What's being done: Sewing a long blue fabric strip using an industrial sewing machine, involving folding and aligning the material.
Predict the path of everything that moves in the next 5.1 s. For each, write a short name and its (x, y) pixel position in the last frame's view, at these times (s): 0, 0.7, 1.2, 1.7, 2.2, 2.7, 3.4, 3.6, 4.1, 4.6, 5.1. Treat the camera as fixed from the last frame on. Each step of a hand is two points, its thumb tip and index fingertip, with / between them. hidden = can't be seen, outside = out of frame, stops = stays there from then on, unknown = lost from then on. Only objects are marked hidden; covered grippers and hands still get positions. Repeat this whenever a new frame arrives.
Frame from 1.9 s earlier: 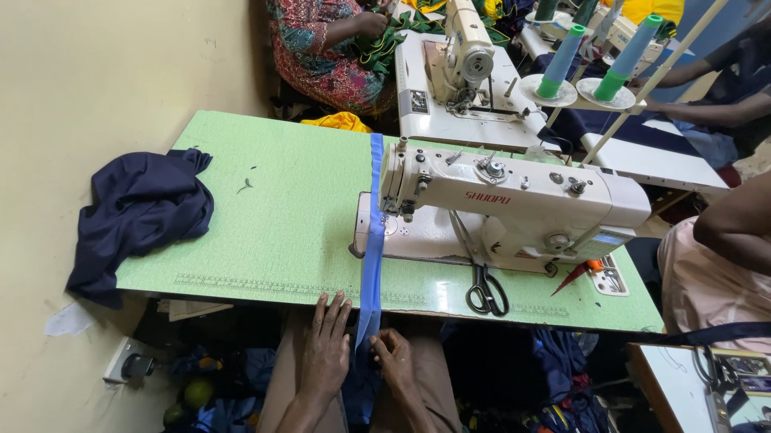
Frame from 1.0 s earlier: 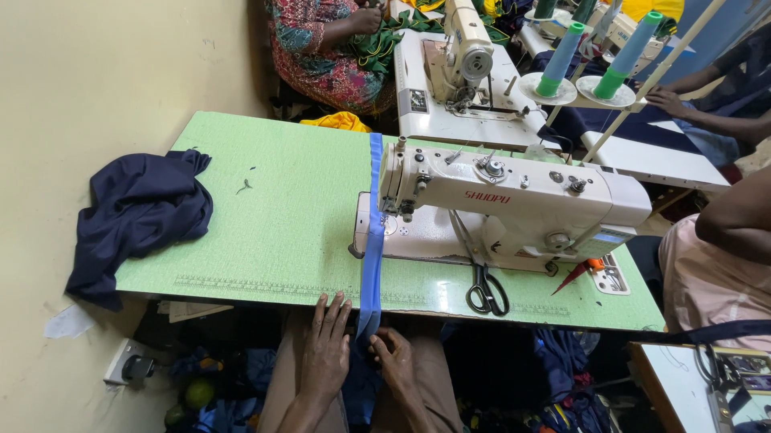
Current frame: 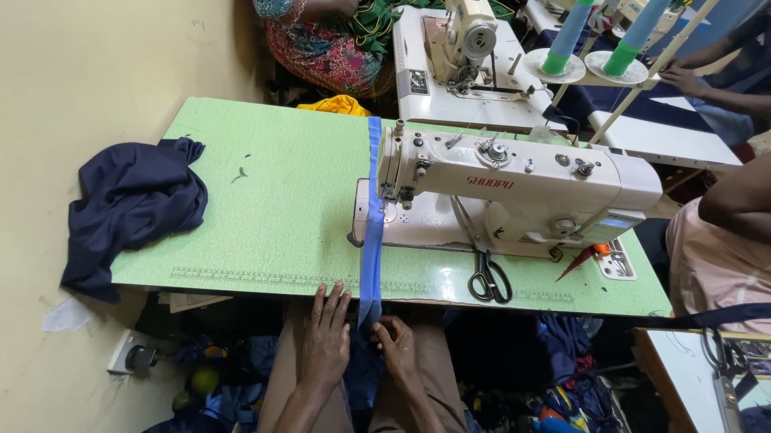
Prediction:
left hand: (348, 325)/(350, 290) (348, 325)/(349, 289) (348, 325)/(350, 289) (348, 325)/(349, 290) (348, 325)/(349, 289) (349, 325)/(349, 288) (348, 325)/(350, 289) (349, 325)/(350, 290) (348, 325)/(350, 289) (349, 324)/(351, 289) (364, 345)/(357, 321)
right hand: (375, 324)/(373, 325) (376, 325)/(373, 324) (378, 322)/(375, 321) (378, 323)/(375, 321) (379, 322)/(375, 323) (379, 321)/(377, 326) (378, 322)/(379, 320) (378, 322)/(379, 320) (379, 321)/(379, 320) (381, 319)/(380, 317) (384, 320)/(388, 314)

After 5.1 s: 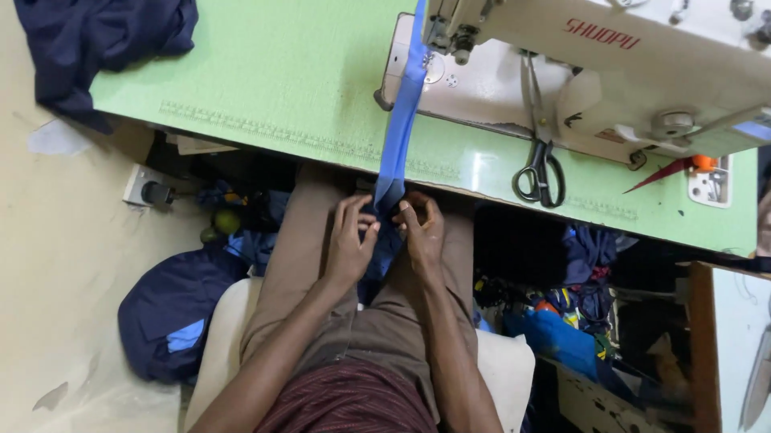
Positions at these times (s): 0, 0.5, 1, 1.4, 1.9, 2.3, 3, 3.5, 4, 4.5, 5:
long blue fabric strip: (400, 130) (397, 142) (399, 144) (399, 140) (399, 141) (401, 137) (407, 118) (398, 143) (403, 150) (399, 149) (400, 136)
left hand: (375, 226)/(371, 200) (365, 209)/(372, 213) (392, 216)/(387, 227) (390, 206)/(387, 214) (395, 213)/(396, 211) (397, 223)/(392, 225) (407, 133)/(396, 117) (392, 114)/(401, 103) (405, 92)/(411, 72) (410, 129)/(414, 101) (408, 123)/(413, 92)
right hand: (402, 204)/(407, 197) (391, 211)/(389, 215) (400, 226)/(394, 235) (398, 222)/(392, 237) (398, 222)/(383, 221) (404, 223)/(400, 219) (395, 201)/(386, 215) (398, 239)/(393, 260) (407, 244)/(396, 257) (393, 237)/(389, 253) (389, 216)/(386, 231)

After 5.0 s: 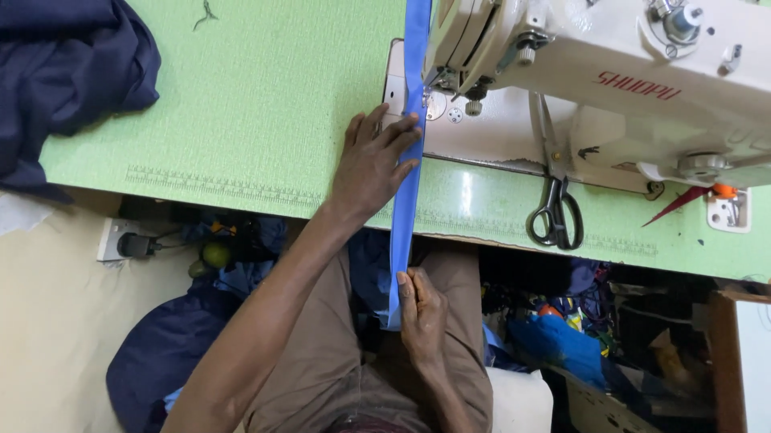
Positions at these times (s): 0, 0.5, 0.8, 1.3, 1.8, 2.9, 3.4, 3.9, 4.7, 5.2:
long blue fabric strip: (407, 183) (409, 161) (411, 164) (408, 167) (411, 163) (418, 117) (410, 147) (412, 178) (408, 189) (411, 176)
left hand: (413, 164)/(418, 131) (418, 120)/(421, 97) (407, 138)/(395, 119) (404, 158)/(398, 154) (418, 200)/(417, 166) (426, 123)/(422, 92) (401, 227)/(409, 207) (393, 251)/(389, 252) (413, 253)/(410, 251) (410, 256)/(402, 259)
right hand: (401, 276)/(398, 289) (407, 242)/(399, 255) (408, 240)/(397, 252) (414, 252)/(411, 246) (406, 252)/(410, 230) (423, 162)/(424, 145) (427, 254)/(424, 250) (413, 263)/(409, 278) (401, 263)/(389, 264) (427, 260)/(411, 240)

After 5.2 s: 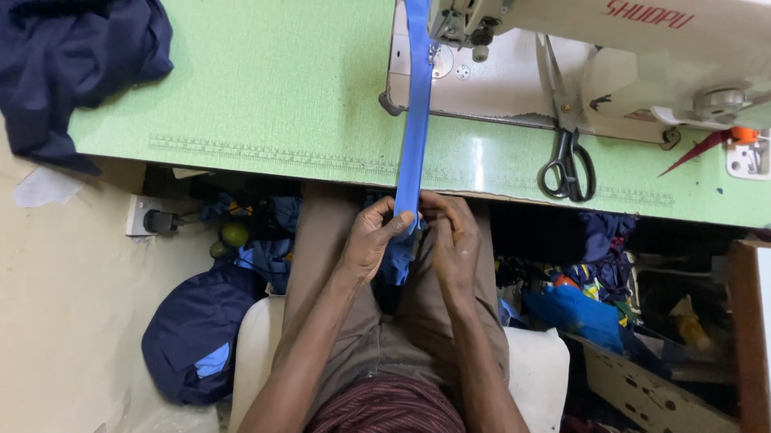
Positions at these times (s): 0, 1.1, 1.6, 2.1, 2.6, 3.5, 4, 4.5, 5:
long blue fabric strip: (413, 135) (419, 137) (419, 149) (416, 128) (418, 99) (418, 91) (418, 126) (410, 144) (411, 153)
left hand: (416, 214)/(408, 218) (404, 119)/(411, 99) (409, 132)/(428, 111) (421, 137)/(427, 109) (421, 97)/(435, 77) (406, 109)/(407, 92) (396, 212)/(379, 196) (406, 216)/(400, 231) (415, 228)/(408, 229)
right hand: (432, 216)/(416, 197) (426, 209)/(417, 215) (421, 214)/(415, 215) (415, 188)/(417, 168) (416, 138)/(418, 123) (424, 130)/(425, 110) (422, 211)/(424, 206) (420, 230)/(409, 240) (411, 239)/(404, 239)

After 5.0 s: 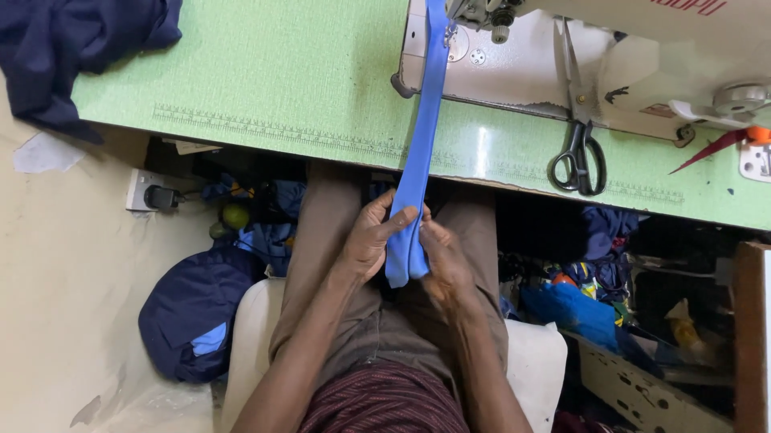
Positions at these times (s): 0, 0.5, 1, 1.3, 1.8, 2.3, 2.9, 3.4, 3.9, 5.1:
long blue fabric strip: (423, 135) (437, 124) (431, 134) (430, 139) (432, 99) (430, 91) (435, 71) (436, 64) (432, 77) (432, 110)
left hand: (424, 211)/(416, 211) (431, 188)/(416, 172) (417, 101)/(439, 78) (432, 131)/(441, 94) (432, 99)/(441, 58) (417, 72)/(437, 45) (421, 110)/(438, 84) (437, 82)/(441, 51) (414, 175)/(426, 148) (421, 206)/(424, 206)
right hand: (417, 224)/(410, 224) (432, 190)/(426, 197) (435, 218)/(428, 224) (433, 220)/(439, 212) (422, 177)/(431, 157) (419, 156)/(426, 137) (426, 150)/(432, 128) (437, 117)/(437, 92) (428, 202)/(426, 182) (438, 211)/(431, 229)

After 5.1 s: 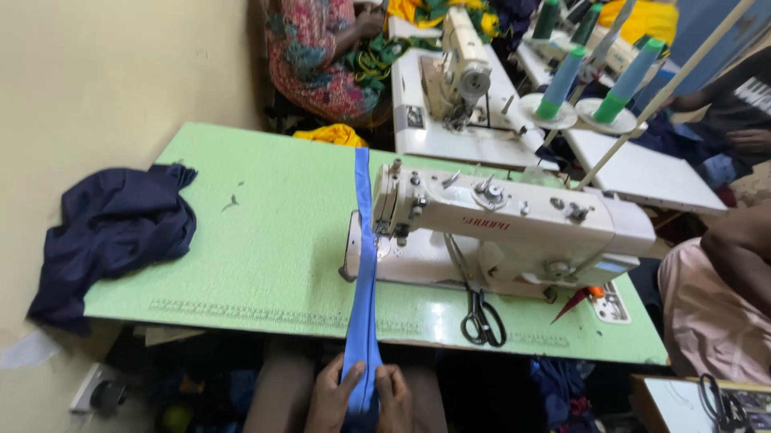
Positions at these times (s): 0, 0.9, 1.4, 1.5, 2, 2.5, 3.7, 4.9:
long blue fabric strip: (365, 289) (366, 293) (364, 312) (371, 316) (364, 311) (363, 293) (362, 278) (366, 256)
left hand: (363, 364)/(367, 366) (368, 368)/(356, 373) (352, 274)/(354, 256) (357, 279)/(365, 262) (367, 292)/(369, 262) (366, 261)/(366, 242) (373, 328)/(372, 290) (365, 281)/(372, 266)
right hand: (379, 369)/(374, 388) (365, 352)/(366, 357) (377, 378)/(371, 393) (379, 392)/(373, 405) (371, 394)/(366, 404) (360, 355)/(360, 365) (361, 360)/(368, 343) (363, 301)/(366, 282)

